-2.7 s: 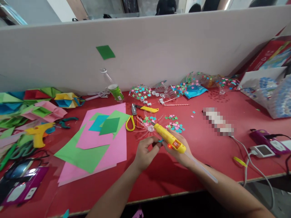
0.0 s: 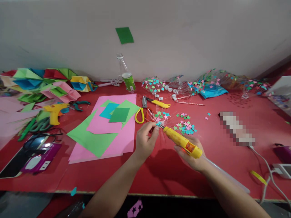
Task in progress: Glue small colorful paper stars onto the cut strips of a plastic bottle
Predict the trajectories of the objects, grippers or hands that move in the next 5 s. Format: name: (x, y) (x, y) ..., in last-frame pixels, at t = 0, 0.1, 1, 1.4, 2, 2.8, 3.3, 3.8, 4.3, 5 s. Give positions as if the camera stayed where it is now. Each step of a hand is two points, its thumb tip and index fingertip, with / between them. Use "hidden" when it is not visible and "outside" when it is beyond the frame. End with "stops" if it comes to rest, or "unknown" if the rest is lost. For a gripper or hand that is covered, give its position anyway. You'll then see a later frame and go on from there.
yellow hot glue gun: (183, 142) (183, 142) (165, 160) stops
small blue paper star: (159, 124) (159, 124) (168, 131) (174, 138) (168, 138) (161, 127) (164, 124) (163, 125) (163, 123) (163, 122)
left hand: (157, 126)/(158, 132) (157, 127)/(159, 132) (164, 132)/(163, 139) (170, 139)/(168, 145) (167, 136)/(166, 143) (160, 124)/(160, 120) (160, 125)/(161, 123) (158, 130)/(164, 127) (160, 128)/(164, 126) (161, 129)/(163, 126)
right hand: (175, 145)/(182, 153) (175, 145)/(182, 152) (172, 150)/(170, 151) (178, 138)/(173, 135) (177, 138)/(173, 138) (168, 131)/(166, 132) (169, 129)/(166, 130) (168, 133)/(164, 131) (168, 130)/(165, 130) (167, 128)/(165, 128)

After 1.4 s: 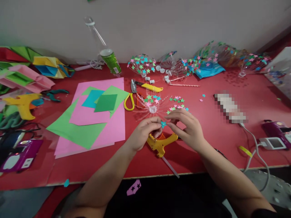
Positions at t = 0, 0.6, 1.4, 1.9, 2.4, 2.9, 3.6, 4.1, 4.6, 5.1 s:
small blue paper star: (164, 124) (156, 124) (149, 113) (153, 109) (152, 110) (152, 108) (152, 107) (152, 105) (153, 98) (153, 98)
left hand: (162, 125)/(159, 131) (158, 123)/(157, 130) (151, 110)/(150, 105) (150, 111)/(151, 108) (149, 116)/(155, 113) (151, 115)/(154, 112) (153, 115)/(154, 112) (151, 114)/(152, 111) (146, 111)/(148, 109) (143, 110)/(144, 109)
right hand: (170, 123)/(164, 121) (168, 123)/(164, 124) (159, 117)/(157, 117) (161, 115)/(157, 116) (160, 118)/(155, 117) (159, 116)/(156, 116) (159, 113)/(156, 114) (158, 113)/(155, 112) (161, 111)/(157, 109) (169, 109)/(165, 105)

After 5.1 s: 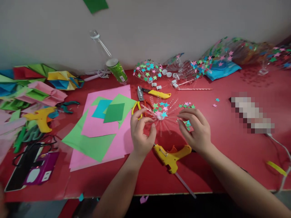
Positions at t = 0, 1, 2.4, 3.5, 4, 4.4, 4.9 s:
clear plastic bottle cut into strips, with stars: (160, 114) (160, 114) (160, 114) (163, 112) (168, 106) (161, 120) (161, 119)
small blue paper star: (164, 114) (164, 114) (164, 114) hidden hidden hidden (174, 99)
left hand: (153, 123)/(154, 122) (139, 113)/(133, 109) (144, 115)/(141, 111) (157, 122)/(156, 119) (157, 127)/(161, 123) (163, 132)/(164, 121) (166, 130)/(160, 118)
right hand: (182, 121)/(177, 118) (183, 119)/(180, 117) (177, 119)/(176, 113) (173, 114)/(171, 117) (189, 115)/(184, 115) (183, 126)/(179, 126) (214, 123)/(210, 119)

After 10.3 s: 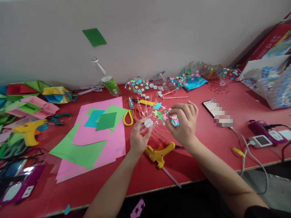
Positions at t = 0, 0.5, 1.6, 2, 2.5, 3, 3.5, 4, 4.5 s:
small blue paper star: (158, 105) (155, 105) (151, 105) (153, 107) (153, 109) (159, 111) (155, 111) (151, 110) (151, 112)
left hand: (151, 127)/(147, 119) (150, 126)/(145, 119) (151, 125)/(146, 119) (150, 125)/(145, 118) (149, 125)/(146, 120) (149, 127)/(148, 121) (149, 126)/(146, 119) (147, 126)/(141, 120) (147, 126)/(141, 121)
right hand: (169, 115)/(169, 115) (169, 118)/(168, 114) (166, 120)/(166, 123) (163, 122)/(159, 121) (156, 137)/(152, 132) (153, 138)/(150, 126) (155, 134)/(153, 123) (160, 130)/(157, 126) (153, 129)/(156, 122)

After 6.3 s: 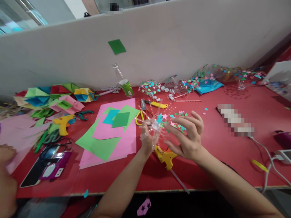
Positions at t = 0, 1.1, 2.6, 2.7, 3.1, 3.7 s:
clear plastic bottle cut into strips, with stars: (156, 125) (161, 128) (157, 123) (157, 123) (160, 125) (159, 124)
small blue paper star: (160, 117) (169, 131) (156, 105) (156, 105) (163, 109) (158, 106)
left hand: (159, 128)/(153, 121) (161, 128)/(160, 122) (155, 123)/(160, 127) (156, 123)/(160, 126) (159, 125)/(162, 129) (157, 124)/(159, 129)
right hand: (167, 139)/(164, 127) (178, 123)/(178, 123) (182, 124)/(178, 117) (181, 124)/(178, 116) (179, 122)/(175, 114) (176, 123)/(174, 119)

